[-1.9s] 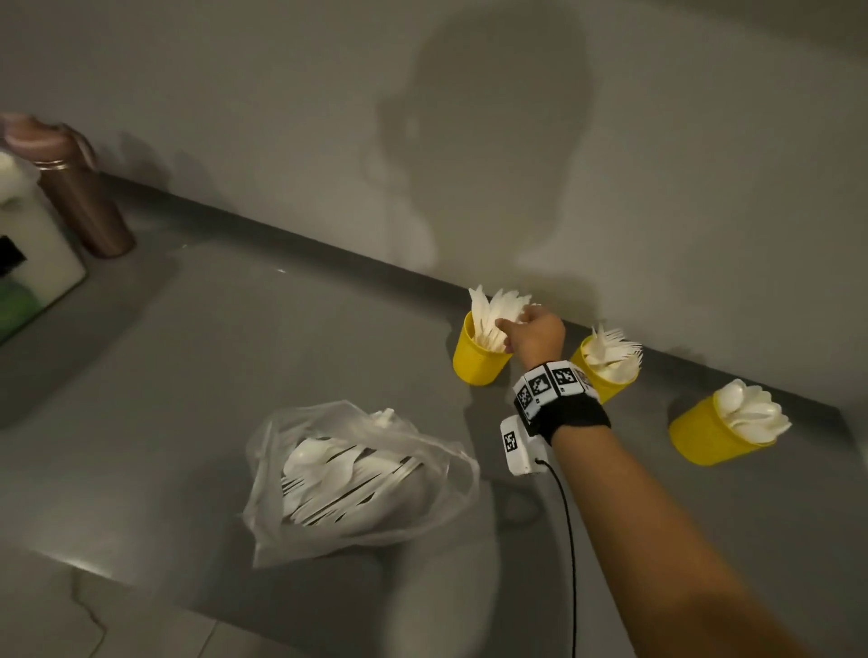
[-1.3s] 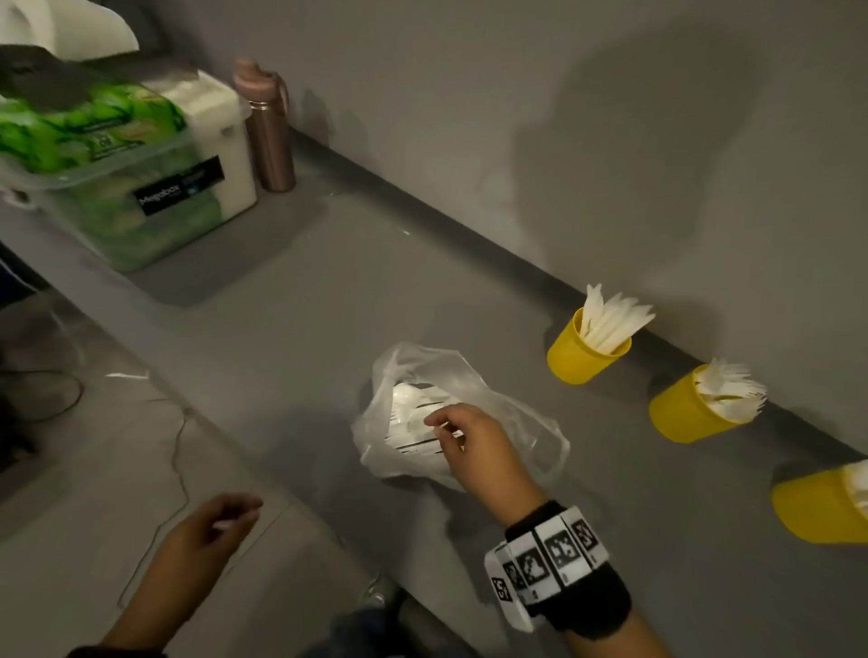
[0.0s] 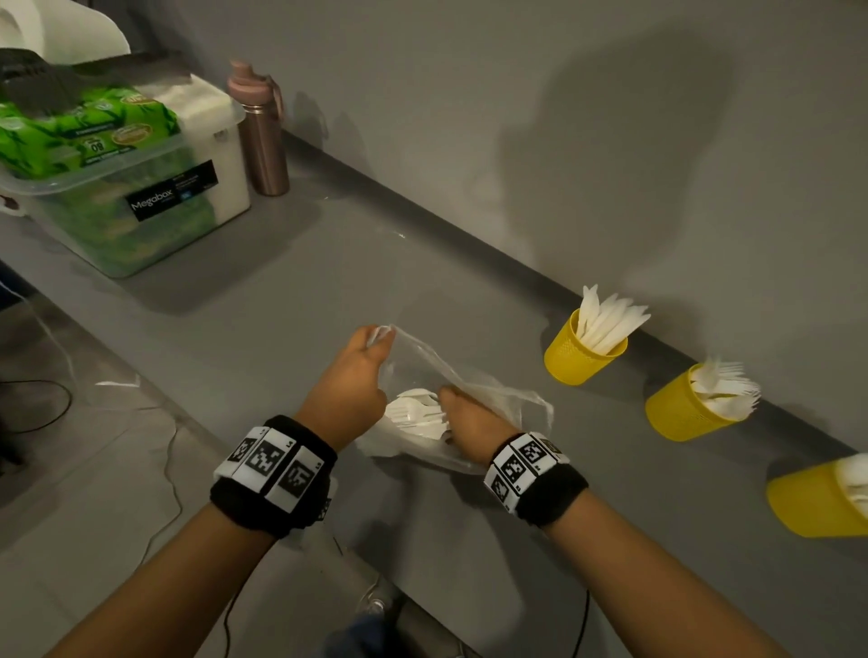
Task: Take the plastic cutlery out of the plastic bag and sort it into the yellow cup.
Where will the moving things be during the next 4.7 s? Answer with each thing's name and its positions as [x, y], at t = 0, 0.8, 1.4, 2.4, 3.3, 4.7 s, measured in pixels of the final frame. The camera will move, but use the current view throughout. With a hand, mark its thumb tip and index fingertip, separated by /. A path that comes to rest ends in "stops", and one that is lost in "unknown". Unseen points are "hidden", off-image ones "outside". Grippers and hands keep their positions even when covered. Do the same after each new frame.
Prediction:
clear plastic bag: [441, 400] [427, 364] [453, 365] [415, 393] stops
bunch of white plastic cutlery: [420, 412] [463, 392] [544, 333] [611, 368] [807, 588] [852, 526]
left hand: [373, 383]/[391, 324] [344, 353]/[391, 302] [424, 336]/[405, 302] [501, 374]/[510, 343] [692, 517]/[715, 518] [791, 350]/[780, 326]
right hand: [439, 410]/[444, 421] [477, 401]/[468, 377] [510, 366]/[512, 336] [560, 400]/[563, 390] [764, 582]/[783, 587] [810, 517]/[827, 512]

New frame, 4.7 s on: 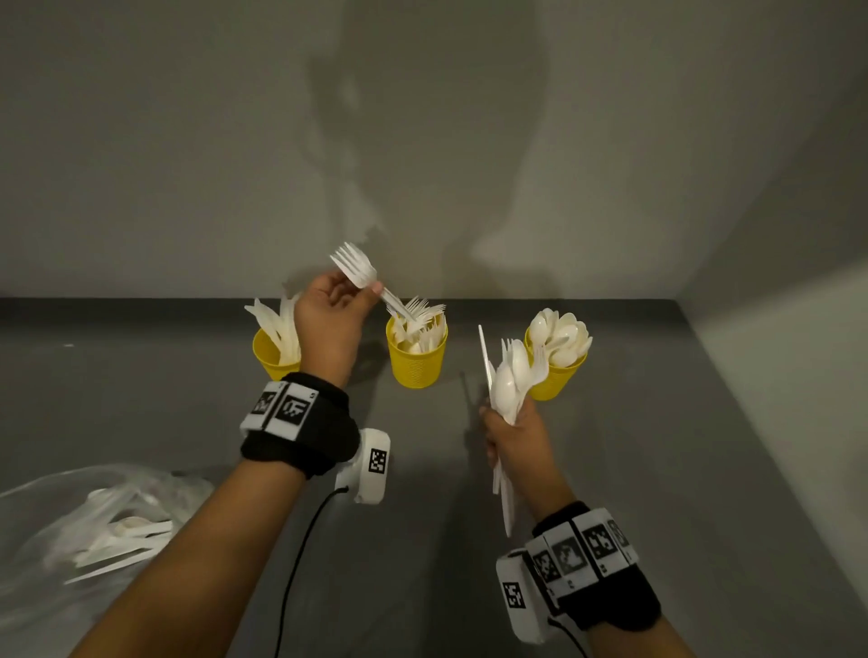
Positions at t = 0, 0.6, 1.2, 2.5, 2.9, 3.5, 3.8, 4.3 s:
bunch of white plastic cutlery: [509, 400] [505, 389] [470, 400] [443, 375] [444, 372] [452, 357] [436, 372] [467, 362]
few white plastic forks: [372, 281] [411, 326] hidden hidden hidden hidden hidden hidden
white plastic knife: [492, 407] [488, 395] [430, 411] [277, 331] hidden hidden hidden hidden
pair of white plastic knives: hidden hidden hidden [432, 403] [432, 407] [411, 383] [248, 298] [287, 322]
left hand: [378, 287]/[365, 269] [422, 345]/[403, 318] [407, 378]/[416, 367] [274, 353]/[282, 343] [415, 380]/[402, 378] [415, 414]/[409, 398] [265, 321]/[257, 316] [314, 331]/[287, 309]
right hand: [483, 411]/[487, 401] [476, 378]/[480, 385] [439, 397]/[426, 405] [415, 369]/[413, 371] [412, 365]/[411, 375] [406, 343]/[403, 342] [398, 378]/[414, 374] [419, 386]/[446, 367]

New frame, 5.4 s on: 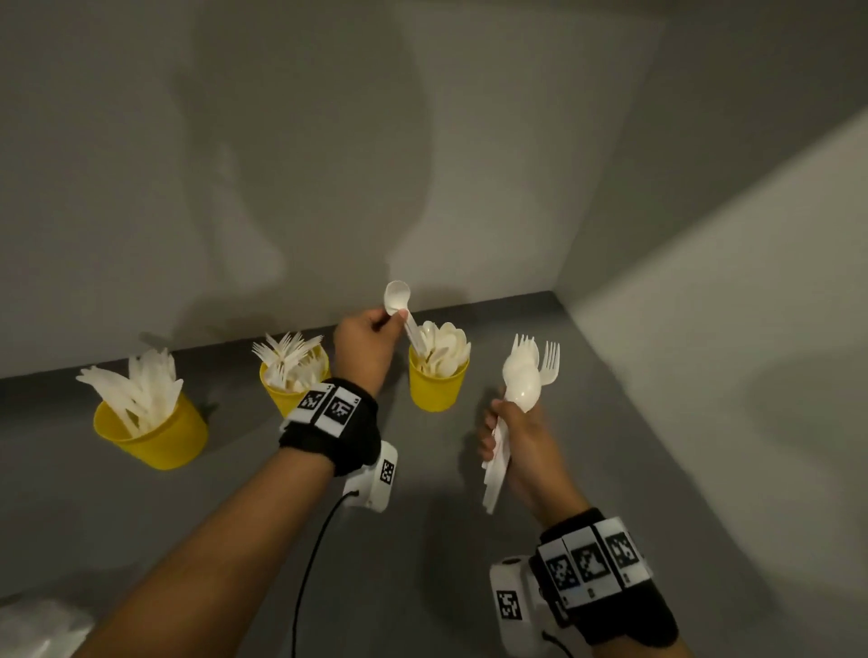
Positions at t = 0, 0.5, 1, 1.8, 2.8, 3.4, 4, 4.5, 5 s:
bunch of white plastic cutlery: [515, 404] [513, 389] [461, 384] [449, 381] [526, 389] [497, 381] [368, 417] [374, 419] [394, 405]
white plastic spoon: [406, 315] [428, 349] hidden hidden hidden hidden hidden hidden hidden
pair of white plastic spoons: hidden hidden [456, 392] [412, 359] [407, 314] [433, 346] hidden hidden hidden
white plastic fork: hidden hidden hidden hidden hidden [481, 388] [352, 422] [236, 376] [283, 358]
white plastic fork: hidden hidden hidden hidden [535, 392] [510, 387] [394, 403] [394, 407] [413, 399]
white plastic spoon: hidden hidden hidden hidden hidden [487, 381] [371, 405] [377, 416] [394, 409]
left hand: [402, 310]/[405, 318] [439, 364]/[398, 321] [458, 406]/[443, 384] [427, 374]/[428, 370] [416, 321]/[414, 315] [432, 365]/[424, 346] [362, 430]/[353, 430] [241, 384]/[234, 371] [280, 358]/[278, 374]
right hand: [490, 401]/[495, 391] [476, 398]/[483, 373] [414, 425]/[432, 373] [414, 407]/[428, 374] [501, 402]/[497, 393] [486, 405]/[465, 388] [366, 433]/[340, 438] [370, 448]/[355, 419] [391, 434]/[376, 413]

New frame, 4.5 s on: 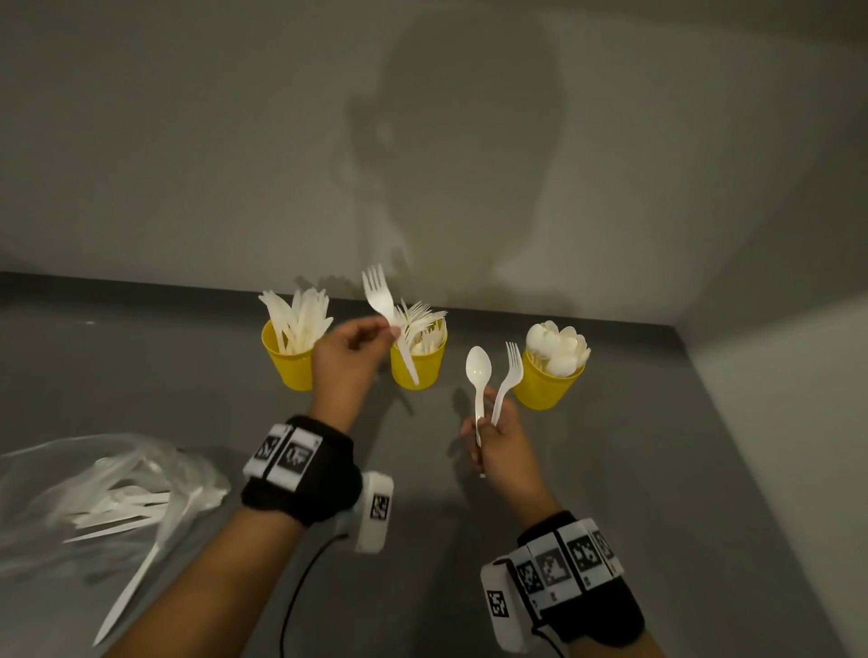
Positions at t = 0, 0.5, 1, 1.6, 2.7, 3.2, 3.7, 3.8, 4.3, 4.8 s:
bunch of white plastic cutlery: [490, 393] [508, 387] [491, 377] [477, 377] hidden hidden hidden hidden hidden hidden
white plastic fork: [392, 322] [414, 322] hidden hidden hidden hidden hidden hidden hidden hidden
white plastic fork: [503, 391] [521, 388] [502, 381] [481, 383] [415, 321] hidden hidden hidden hidden hidden
white plastic spoon: [479, 396] [494, 395] [481, 377] [472, 374] [576, 331] [562, 346] hidden hidden hidden hidden
left hand: [395, 329]/[390, 318] [412, 321]/[405, 335] [492, 393]/[490, 380] [482, 394]/[474, 378] [407, 327]/[379, 301] unknown
right hand: [481, 418]/[473, 389] [499, 412]/[490, 389] [482, 409]/[475, 398] [469, 422]/[457, 397] [572, 321]/[587, 304] unknown

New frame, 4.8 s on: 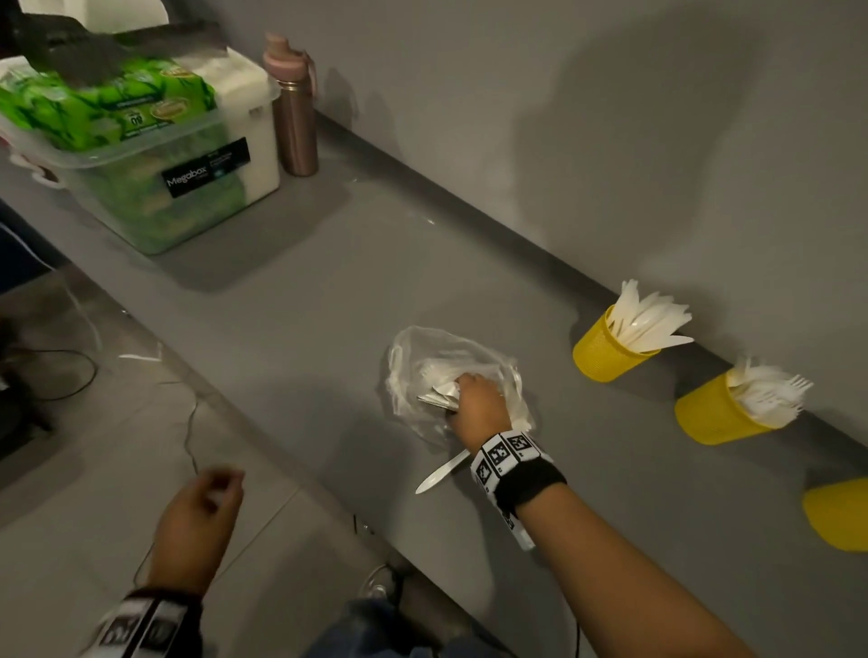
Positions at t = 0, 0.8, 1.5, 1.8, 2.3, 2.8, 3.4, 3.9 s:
clear plastic bag: [448, 380] [475, 391] [455, 384] [455, 390] [457, 386] [460, 389] [455, 385] [458, 394]
bunch of white plastic cutlery: hidden hidden hidden hidden hidden hidden [456, 401] [460, 418]

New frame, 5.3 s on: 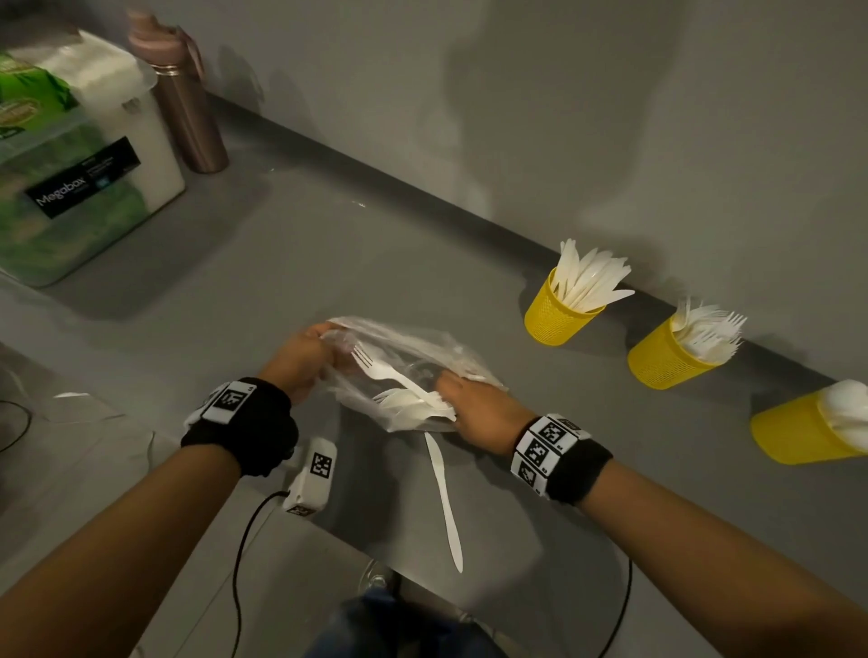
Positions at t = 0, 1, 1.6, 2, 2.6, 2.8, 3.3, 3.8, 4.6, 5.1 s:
clear plastic bag: [404, 372] [417, 367] [417, 356] stops
white plastic knife: [445, 502] [445, 502] [445, 502] [445, 502] [466, 512] [491, 518] [651, 493] outside [747, 304] hidden
bunch of white plastic cutlery: [410, 395] [451, 370] [559, 304] [451, 456] [556, 438] [639, 472] [739, 529] outside outside outside
white plastic fork: hidden [497, 478] [428, 527] [428, 527] [518, 442] [617, 455] [747, 501] outside outside outside
left hand: [344, 346]/[359, 339] [362, 376]/[377, 338] [349, 372]/[353, 331] [347, 373]/[356, 332] [415, 470]/[432, 469] [443, 491]/[448, 470] [536, 451]/[540, 459] [727, 460]/[752, 447] [595, 290]/[568, 269] [839, 435]/[857, 441]
right hand: [442, 412]/[446, 403] [475, 390]/[470, 390] [511, 328]/[527, 321] [471, 472]/[467, 459] [537, 460]/[534, 446] [597, 468]/[595, 468] [689, 506]/[693, 499] outside [849, 452]/[848, 460] [838, 445]/[824, 442]

